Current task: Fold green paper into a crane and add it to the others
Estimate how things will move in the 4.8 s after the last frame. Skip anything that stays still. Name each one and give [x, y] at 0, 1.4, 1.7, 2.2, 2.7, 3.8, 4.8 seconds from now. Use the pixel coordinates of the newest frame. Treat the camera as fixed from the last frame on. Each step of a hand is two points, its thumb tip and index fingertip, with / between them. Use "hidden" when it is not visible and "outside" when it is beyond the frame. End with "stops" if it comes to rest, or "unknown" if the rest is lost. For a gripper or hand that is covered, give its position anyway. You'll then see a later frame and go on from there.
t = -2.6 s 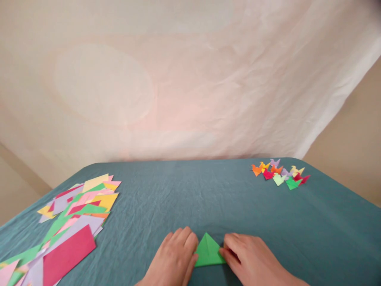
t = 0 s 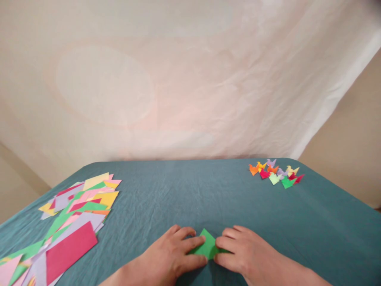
green origami paper: [207, 247] [199, 253] [201, 254] [212, 257] [205, 245] [202, 233] [218, 235]
left hand: [186, 265]/[210, 265] [181, 259]/[183, 278] [191, 259]/[198, 233] [208, 270]/[207, 280] [192, 250]/[199, 253] [193, 253]/[196, 251] [209, 237]/[214, 245]
right hand: [224, 264]/[223, 267] [237, 242]/[235, 261] [231, 235]/[219, 239] [220, 247]/[207, 233] [229, 251]/[215, 243] [217, 247]/[210, 248] [231, 232]/[217, 231]

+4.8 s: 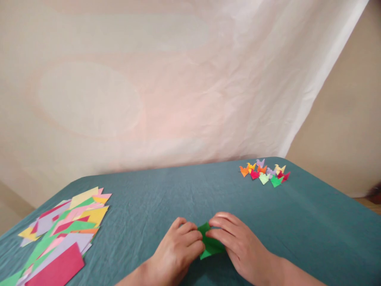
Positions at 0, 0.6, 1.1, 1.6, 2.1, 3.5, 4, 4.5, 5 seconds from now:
green origami paper: [208, 244] [199, 241] [199, 239] [199, 238] [200, 237] [200, 237] [200, 237] [202, 237] [200, 235]
left hand: [200, 246]/[205, 255] [189, 259]/[197, 255] [189, 248]/[185, 254] [189, 238]/[186, 248] [190, 238]/[185, 247] [189, 237]/[185, 248] [189, 237]/[184, 248] [195, 247]/[206, 245] [193, 250]/[204, 249]
right hand: [221, 238]/[208, 240] [215, 250]/[206, 249] [215, 244]/[219, 250] [216, 235]/[220, 242] [216, 233]/[220, 241] [215, 233]/[220, 242] [215, 233]/[220, 243] [215, 233]/[215, 238] [208, 256]/[202, 255]

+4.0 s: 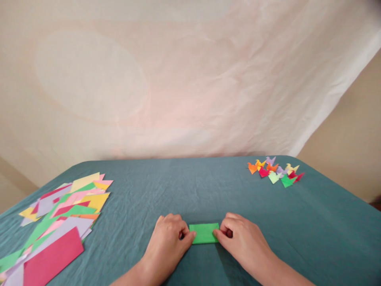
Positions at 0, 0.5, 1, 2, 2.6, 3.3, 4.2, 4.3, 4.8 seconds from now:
left hand: [193, 232]/[187, 243] [200, 245]/[212, 243] [198, 248]/[210, 248] [190, 261]/[195, 257] [185, 258]/[188, 258] [177, 250]/[190, 256] [196, 254]/[203, 243] [196, 254]/[202, 243] unknown
right hand: [221, 230]/[226, 241] [221, 231]/[221, 236] [213, 255]/[207, 252] [217, 251]/[216, 252] [224, 244]/[223, 253] [234, 232]/[227, 249] [217, 246]/[206, 223] [217, 245]/[208, 218] [211, 237]/[210, 233]

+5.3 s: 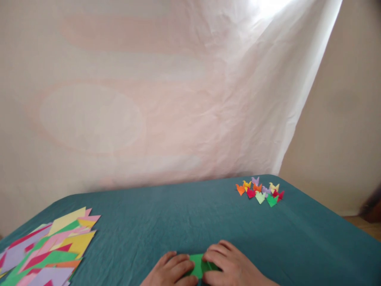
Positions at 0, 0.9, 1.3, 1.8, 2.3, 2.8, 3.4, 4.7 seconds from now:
green origami paper: [199, 265] [201, 266] [201, 271] [202, 277] [199, 276] [199, 276] [196, 267] [197, 272]
left hand: outside/[195, 282] [177, 273]/[184, 267] [187, 284]/[196, 253] [190, 282]/[196, 269] [184, 275]/[185, 277] [186, 279]/outside outside [184, 273]/outside
right hand: [207, 280]/[210, 279] [220, 254]/[217, 258] [215, 278]/[204, 253] outside/[200, 266] [208, 273]/[205, 281] [215, 275]/[206, 284] [212, 277]/[211, 282] [215, 266]/[220, 277]

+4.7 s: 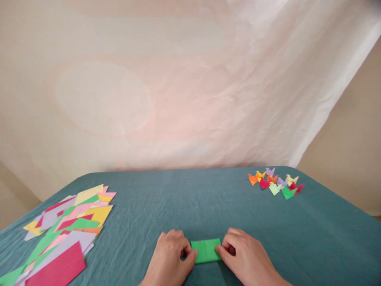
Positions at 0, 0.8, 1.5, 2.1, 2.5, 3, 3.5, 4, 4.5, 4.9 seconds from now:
green origami paper: [206, 250] [206, 251] [209, 251] [207, 250] [208, 250] [209, 252] [207, 226] [207, 226] [210, 233] [207, 236]
left hand: [193, 249]/[190, 261] [193, 249]/[189, 260] [200, 268]/[210, 251] [204, 265]/[212, 255] [203, 262]/[211, 262] [203, 260]/[208, 252] [205, 221]/[202, 223] [204, 226]/[205, 221] [205, 223]/[208, 231] [201, 226]/[203, 234]
right hand: [224, 247]/[229, 257] [224, 246]/[229, 257] [221, 244]/[213, 244] [217, 256]/[212, 262] [220, 253]/[212, 256] [217, 250]/[215, 244] [217, 222]/[207, 217] [214, 223]/[206, 218] [212, 225]/[205, 224] [211, 227]/[204, 226]

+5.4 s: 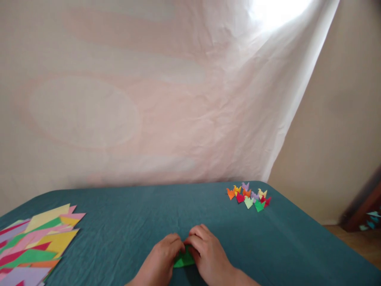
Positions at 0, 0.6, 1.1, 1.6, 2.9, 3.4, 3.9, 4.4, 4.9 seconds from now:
green origami paper: [185, 257] [184, 256] [186, 256] [184, 258] [184, 262] [184, 246] [189, 262] [185, 257] [182, 252]
left hand: [177, 253]/[185, 261] [174, 262]/[185, 260] [180, 265]/[191, 269] [174, 278]/[182, 275] [178, 252]/[179, 258] [180, 254]/[180, 261] [174, 262]/[179, 268] [169, 270]/[177, 268] [173, 254]/[176, 245]
right hand: [190, 246]/[185, 251] [182, 270]/[183, 272] [191, 270]/[197, 274] [200, 272]/[205, 274] [196, 267]/[188, 255] [194, 261]/[190, 263] [195, 252]/[188, 242] [200, 262]/[191, 260] [197, 249]/[194, 238]

